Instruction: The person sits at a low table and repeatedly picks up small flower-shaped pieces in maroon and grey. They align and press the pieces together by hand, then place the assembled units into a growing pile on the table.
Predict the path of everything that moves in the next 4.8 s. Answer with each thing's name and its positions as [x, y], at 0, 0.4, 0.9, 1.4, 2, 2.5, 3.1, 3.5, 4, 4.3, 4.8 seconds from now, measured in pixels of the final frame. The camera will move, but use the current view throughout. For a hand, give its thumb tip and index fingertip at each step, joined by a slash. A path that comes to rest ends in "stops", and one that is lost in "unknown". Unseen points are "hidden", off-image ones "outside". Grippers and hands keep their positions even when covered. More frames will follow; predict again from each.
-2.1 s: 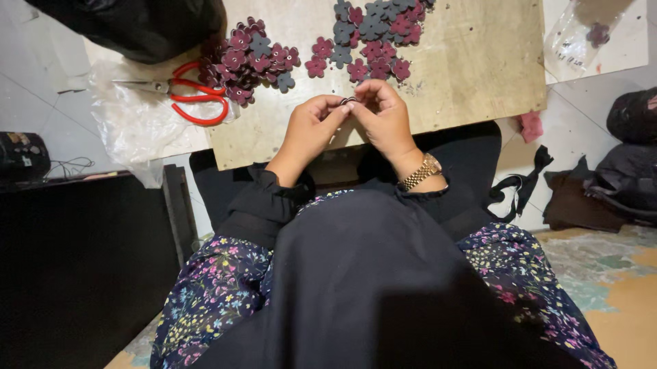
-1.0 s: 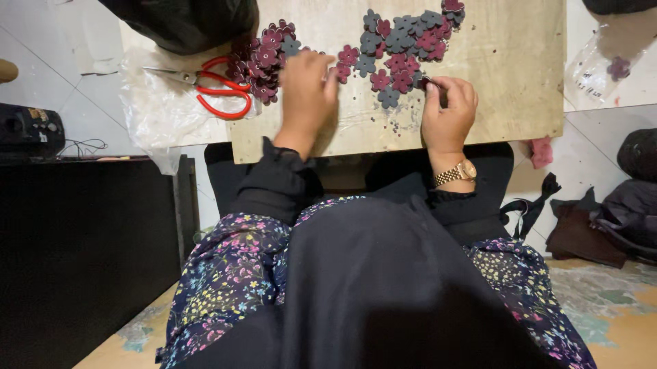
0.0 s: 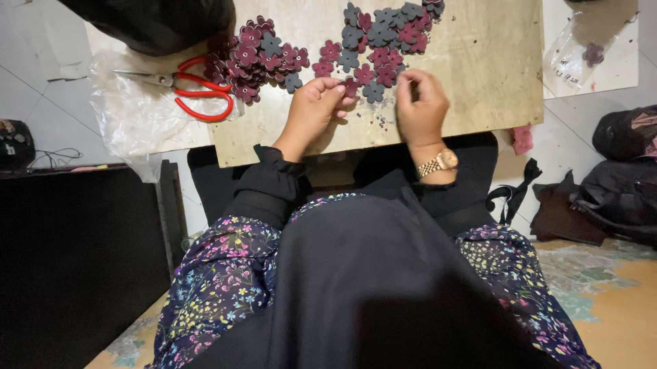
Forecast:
maroon flower piece: [348, 92] [346, 92] [347, 90] [358, 95] [363, 99] [357, 103] [250, 45] hidden hidden hidden hidden
maroon flower piece: [322, 69] [322, 69] [322, 69] [322, 69] [322, 69] [322, 69] [322, 69] [338, 68] [354, 82] [350, 92] [350, 90]
left hand: [341, 88]/[346, 86] [343, 92]/[347, 92] [345, 94]/[350, 94] [349, 100]/[355, 95] [356, 105]/[360, 99] [353, 102]/[356, 99] [251, 47]/[246, 36] [336, 69]/[331, 49] [352, 91]/[350, 83] [350, 99]/[352, 93] [345, 95]/[351, 95]
right hand: [402, 78]/[404, 76] [353, 96]/[356, 92] [357, 96]/[354, 93] [360, 99]/[367, 91] [366, 102]/[374, 93] [406, 97]/[404, 89] [430, 89]/[432, 88] [432, 89]/[433, 83] [414, 100]/[414, 94] [361, 101]/[358, 94] [361, 99]/[356, 92]

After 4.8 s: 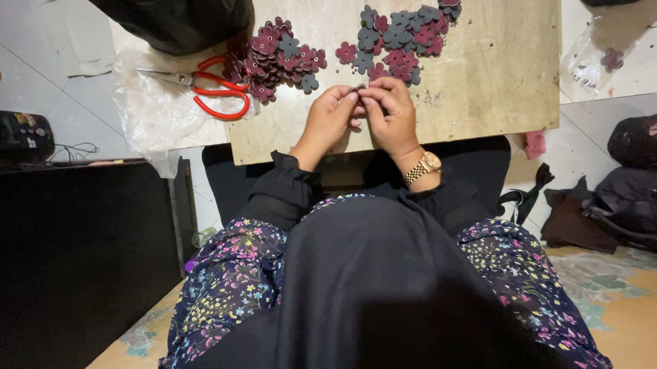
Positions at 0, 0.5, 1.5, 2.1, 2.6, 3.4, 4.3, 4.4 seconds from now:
maroon flower piece: [358, 89] [361, 91] [278, 42] hidden hidden hidden hidden hidden
maroon flower piece: [346, 52] [346, 52] [346, 52] [350, 51] [357, 69] [373, 98] [374, 100] [348, 90]
left hand: [353, 94]/[360, 94] [356, 97]/[363, 95] [278, 49]/[277, 42] [346, 54]/[344, 37] [352, 74]/[349, 57] [366, 104]/[373, 101] [364, 104]/[367, 97] [343, 95]/[346, 88]
right hand: [369, 98]/[365, 92] [368, 99]/[370, 95] [432, 91]/[437, 90] [434, 88]/[438, 86] [409, 96]/[409, 91] [378, 107]/[381, 103] [387, 108]/[389, 97] [403, 90]/[410, 79]

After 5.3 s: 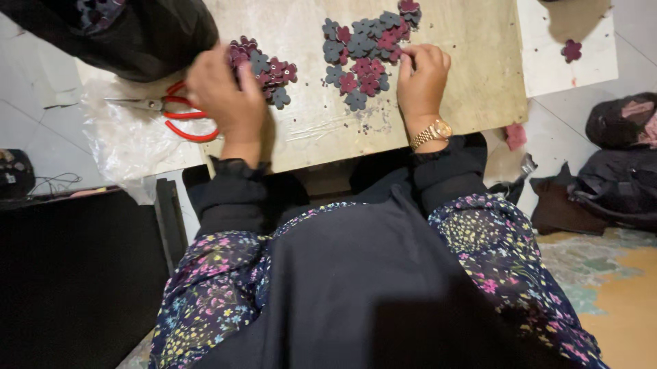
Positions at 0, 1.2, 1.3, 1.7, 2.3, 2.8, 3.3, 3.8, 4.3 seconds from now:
grey and maroon flower piece: [333, 50] [337, 80] [340, 89] [344, 102] [341, 105] [341, 106] [344, 107] [342, 108] [338, 108]
left hand: [246, 66]/[224, 48] [324, 74]/[328, 75] [326, 85]/[331, 85] [342, 106]/[350, 107] [341, 109]/[347, 108] stops
right hand: [405, 57]/[406, 52] [406, 69]/[409, 67] [393, 84]/[393, 82] [351, 108]/[353, 104] [349, 111]/[349, 106] [348, 113]/[350, 109] [350, 115]/[351, 110] [349, 113]/[350, 105] [347, 113]/[346, 106]

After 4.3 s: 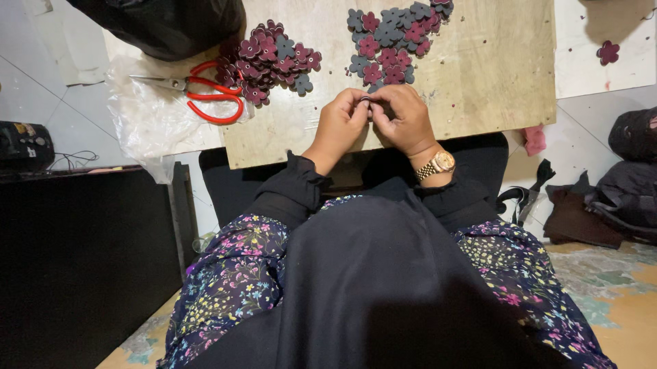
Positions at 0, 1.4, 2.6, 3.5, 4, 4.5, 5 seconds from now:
grey and maroon flower piece: [381, 93] [381, 93] [372, 91] [369, 93] [368, 93] [372, 98] [271, 50]
left hand: [367, 103]/[371, 100] [351, 92]/[349, 76] [367, 98]/[370, 88] [362, 96]/[368, 95] [361, 99]/[368, 96] [368, 104]/[373, 98] [276, 56]/[277, 49]
right hand: [376, 104]/[376, 96] [437, 66]/[442, 67] [380, 101]/[381, 96] [379, 105]/[374, 99] [377, 104]/[373, 98] [382, 100]/[383, 91] [449, 59]/[451, 47]

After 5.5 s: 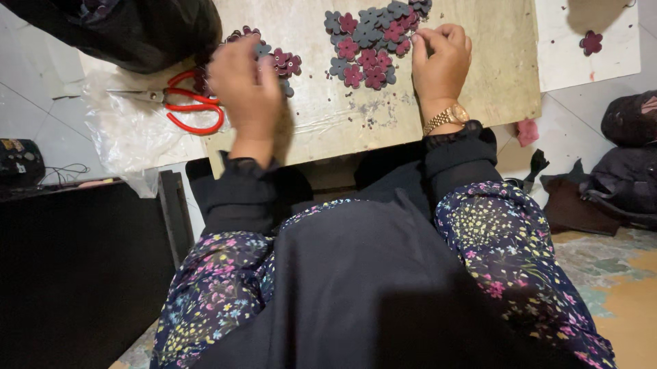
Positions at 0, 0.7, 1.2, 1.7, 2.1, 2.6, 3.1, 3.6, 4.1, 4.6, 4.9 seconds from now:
maroon flower piece: [375, 78] [374, 74] [353, 92] [349, 92] [349, 89] [265, 58] hidden hidden hidden hidden hidden
grey and maroon flower piece: [339, 68] [339, 68] [339, 68] [339, 68] [339, 68] [339, 68] [339, 68] [338, 66] [337, 81] [345, 86] [346, 89]
left hand: [267, 62]/[254, 44] [374, 81]/[372, 72] [346, 93]/[352, 93] [345, 94]/[350, 96] [342, 94]/[346, 91] [260, 65]/[260, 56] [272, 63]/[259, 48] [337, 76]/[325, 62] [333, 90]/[333, 84] [337, 95]/[340, 88] [338, 97]/[345, 96]
right hand: [415, 40]/[419, 35] [418, 42]/[422, 45] [361, 96]/[363, 92] [349, 102]/[354, 98] [361, 108]/[351, 97] [403, 62]/[413, 34] [409, 64]/[413, 53] [415, 63]/[420, 63] [375, 83]/[378, 77] [349, 99]/[349, 94] [351, 101]/[349, 95]

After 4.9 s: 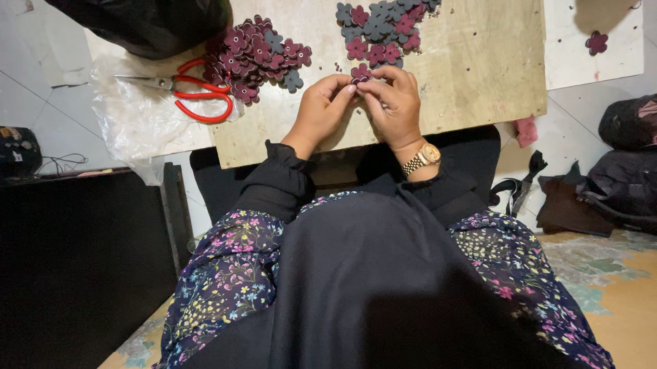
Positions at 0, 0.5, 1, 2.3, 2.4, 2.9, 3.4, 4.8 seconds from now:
maroon flower piece: [360, 72] [360, 72] [360, 72] [360, 72] [360, 72] [363, 75] [358, 75] [367, 85]
left hand: [352, 88]/[358, 87] [353, 91]/[355, 86] [354, 94]/[359, 87] [258, 42]/[239, 22] [301, 55]/[298, 45] [360, 80]/[351, 75] [358, 79]/[359, 80] [362, 92]/[367, 89]
right hand: [364, 92]/[363, 86] [364, 95]/[367, 91] [366, 91]/[374, 81] [428, 55]/[432, 60] [426, 56]/[432, 59] [421, 58]/[424, 56] [367, 88]/[370, 83] [372, 86]/[376, 81]

